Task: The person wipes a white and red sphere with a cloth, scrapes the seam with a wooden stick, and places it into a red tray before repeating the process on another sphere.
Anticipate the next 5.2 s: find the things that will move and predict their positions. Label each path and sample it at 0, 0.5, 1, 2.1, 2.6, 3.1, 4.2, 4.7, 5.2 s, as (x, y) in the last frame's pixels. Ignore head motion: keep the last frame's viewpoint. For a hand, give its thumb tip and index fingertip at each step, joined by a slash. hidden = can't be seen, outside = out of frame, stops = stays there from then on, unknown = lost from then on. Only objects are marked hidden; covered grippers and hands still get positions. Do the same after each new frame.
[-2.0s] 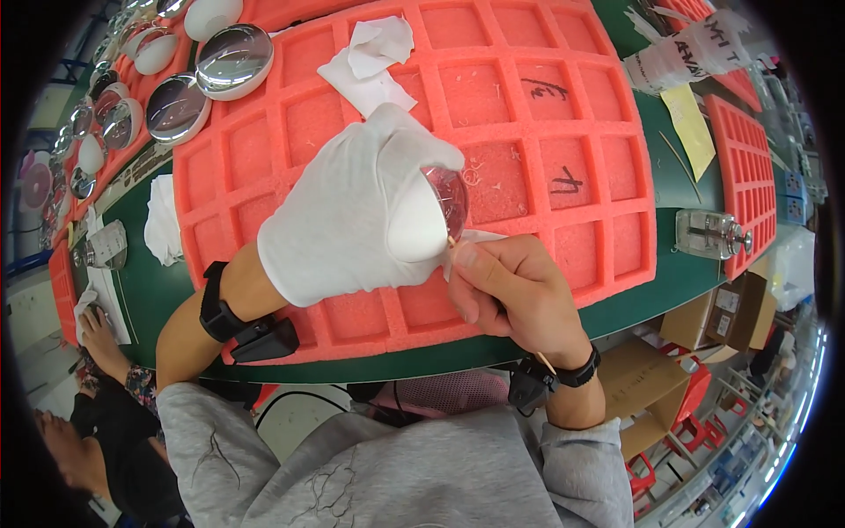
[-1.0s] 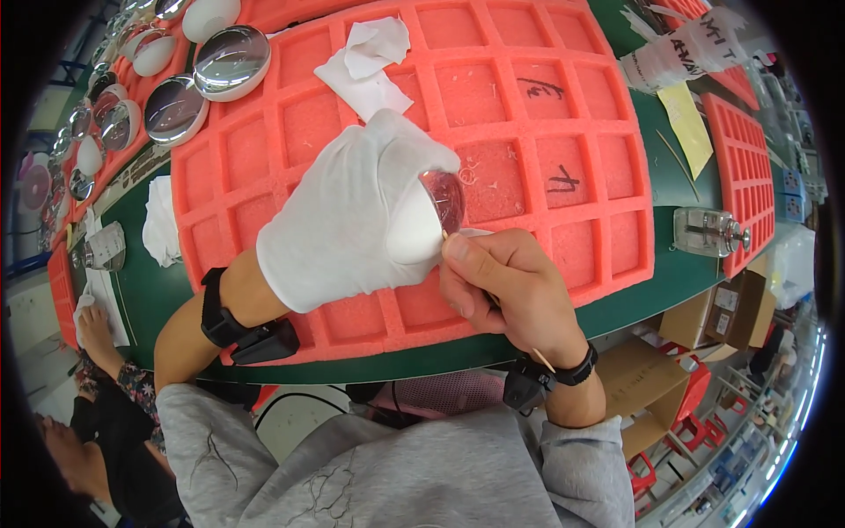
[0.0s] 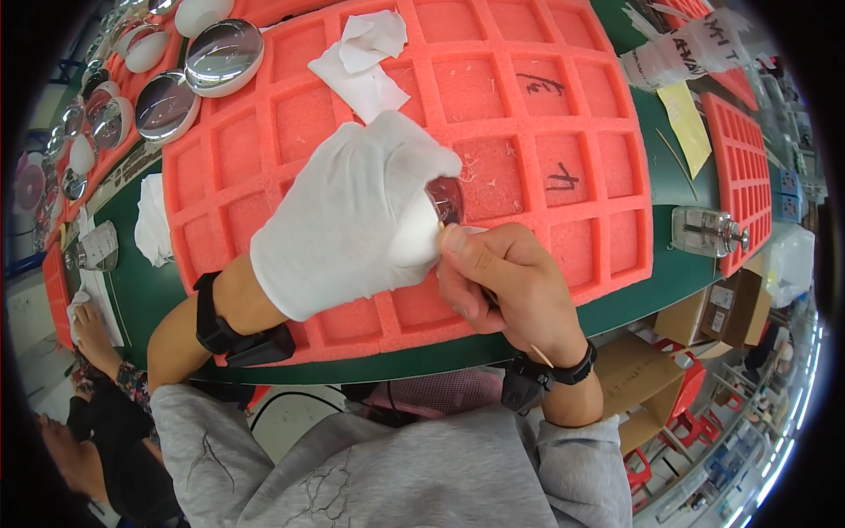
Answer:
white and red glass sphere: (424, 222) (423, 218) (429, 220) (424, 220) (424, 221) (421, 216) (431, 213) (433, 191) (439, 177)
left hand: (417, 238)/(440, 164) (413, 244)/(435, 163) (419, 239)/(441, 169) (415, 243)/(438, 168) (415, 248)/(440, 162) (423, 231)/(439, 159) (436, 235)/(432, 157) (444, 234)/(440, 150) (466, 242)/(454, 173)
right hand: (449, 221)/(465, 309) (453, 232)/(475, 311) (460, 232)/(484, 314) (455, 230)/(499, 301) (457, 223)/(497, 297) (453, 216)/(490, 294) (466, 224)/(481, 197) (460, 198)/(480, 186) (458, 193)/(481, 173)

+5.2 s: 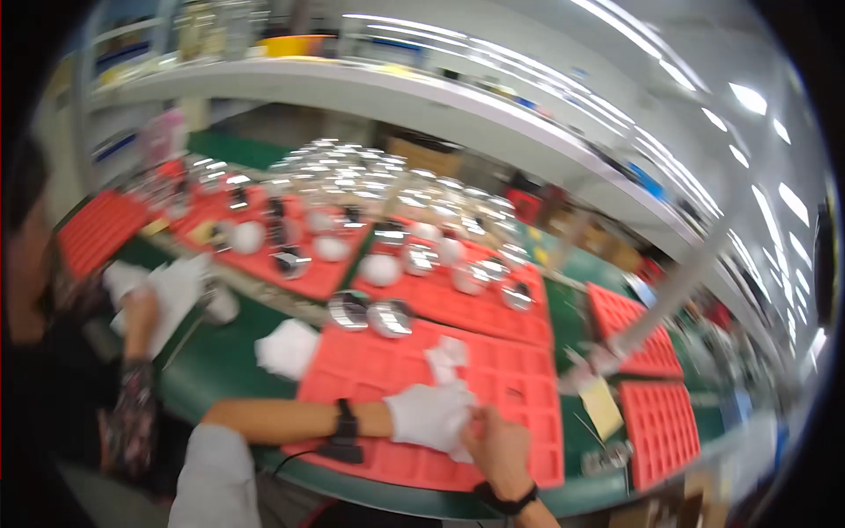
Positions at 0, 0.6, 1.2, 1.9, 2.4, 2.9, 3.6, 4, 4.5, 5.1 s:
white and red glass sphere: (459, 416) (463, 410) hidden hidden hidden hidden (441, 430) (448, 424) (448, 422) (444, 430)
thin wooden stick: hidden hidden hidden hidden (491, 407) (498, 394) (510, 370) (492, 372) (512, 378) (497, 382)
left hand: (463, 445)/(465, 416) (468, 432)/(472, 406) (478, 422)/(473, 415) (468, 422)/(465, 412) (462, 424)/(466, 406) (467, 425)/(467, 414) (445, 448)/(472, 418) stops
right hand: (466, 423)/(478, 417) (498, 362)/(501, 365) (491, 368)/(491, 385) (486, 367)/(477, 365) (489, 374)/(481, 377) (509, 364)/(499, 376) (493, 379)/(474, 394) (495, 372)/(484, 353) (519, 375)/(500, 391) (489, 387)/(479, 405)

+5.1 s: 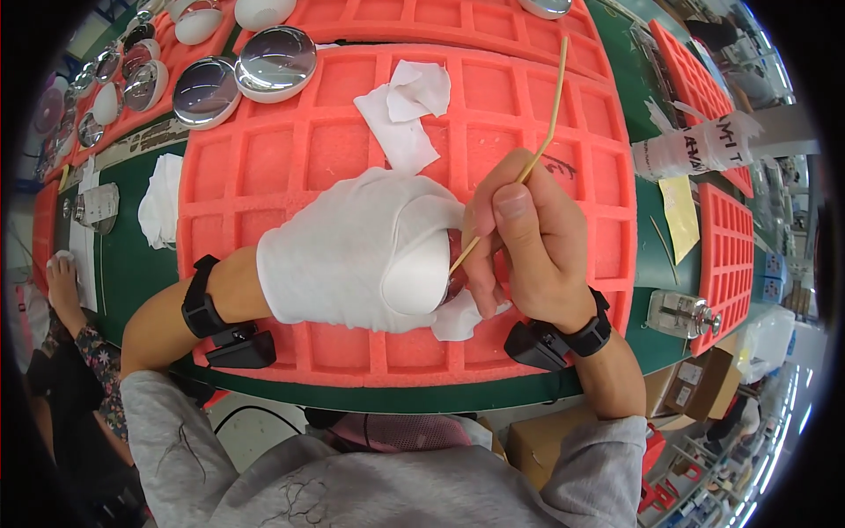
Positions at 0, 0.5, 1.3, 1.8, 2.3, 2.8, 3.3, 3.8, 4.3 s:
thin wooden stick: (527, 172) (528, 168) (520, 160) (500, 164) (520, 161) (524, 163) (521, 163) (504, 172) (525, 160)
left hand: (438, 309)/(448, 245) (433, 297)/(454, 243) (438, 297)/(442, 277) (430, 304)/(456, 252) (418, 305)/(451, 235) (430, 309)/(452, 240) (419, 298)/(457, 227) (429, 296)/(453, 236) (427, 303)/(439, 249)
right hand: (507, 188)/(485, 229) (503, 180)/(476, 221) (505, 167)/(477, 214) (484, 185)/(465, 228) (504, 173)/(474, 214) (500, 176)/(471, 214) (501, 177)/(471, 212) (482, 196)/(463, 227) (505, 170)/(476, 210)

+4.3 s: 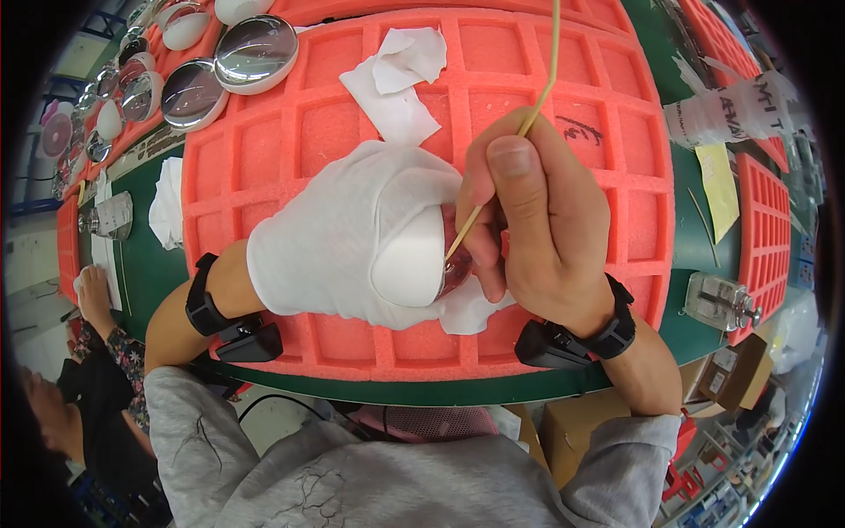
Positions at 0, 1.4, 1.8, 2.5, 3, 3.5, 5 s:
thin wooden stick: (528, 124) (459, 173) (577, 147) (528, 164) (546, 171) (585, 174) (567, 182)
left hand: (435, 292)/(445, 233) (429, 301)/(456, 217) (435, 302)/(442, 230) (434, 295)/(451, 227) (431, 296)/(454, 215) (442, 297)/(445, 240) (440, 288)/(451, 228)
right hand: (502, 137)/(475, 189) (443, 232)/(442, 231) (467, 208)/(467, 207) (441, 253)/(453, 253) (447, 224)/(448, 230) (453, 229)/(458, 231) (446, 237)/(459, 238)

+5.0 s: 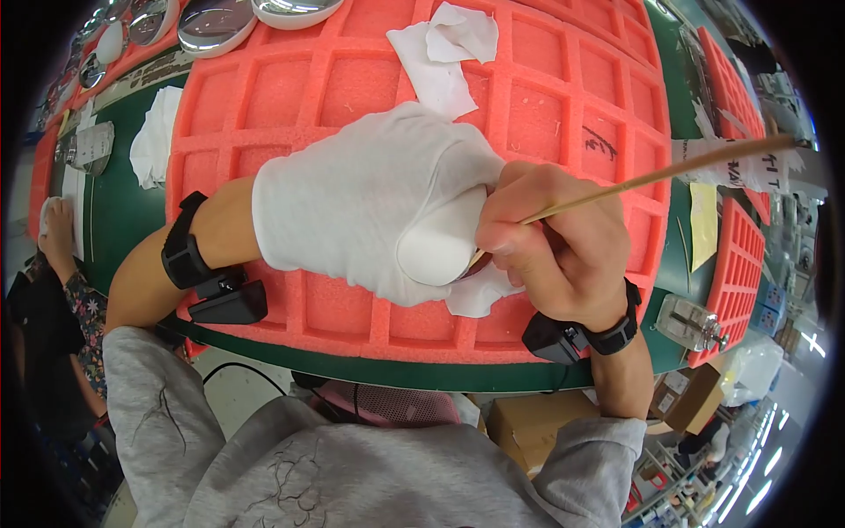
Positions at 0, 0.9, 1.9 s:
thin wooden stick: (615, 190) (612, 192) (614, 216)
left hand: (449, 270)/(473, 210) (451, 267)/(465, 220) (490, 273)/(449, 217)
right hand: (495, 217)/(499, 221) (489, 215)/(495, 216) (486, 233)/(493, 235)

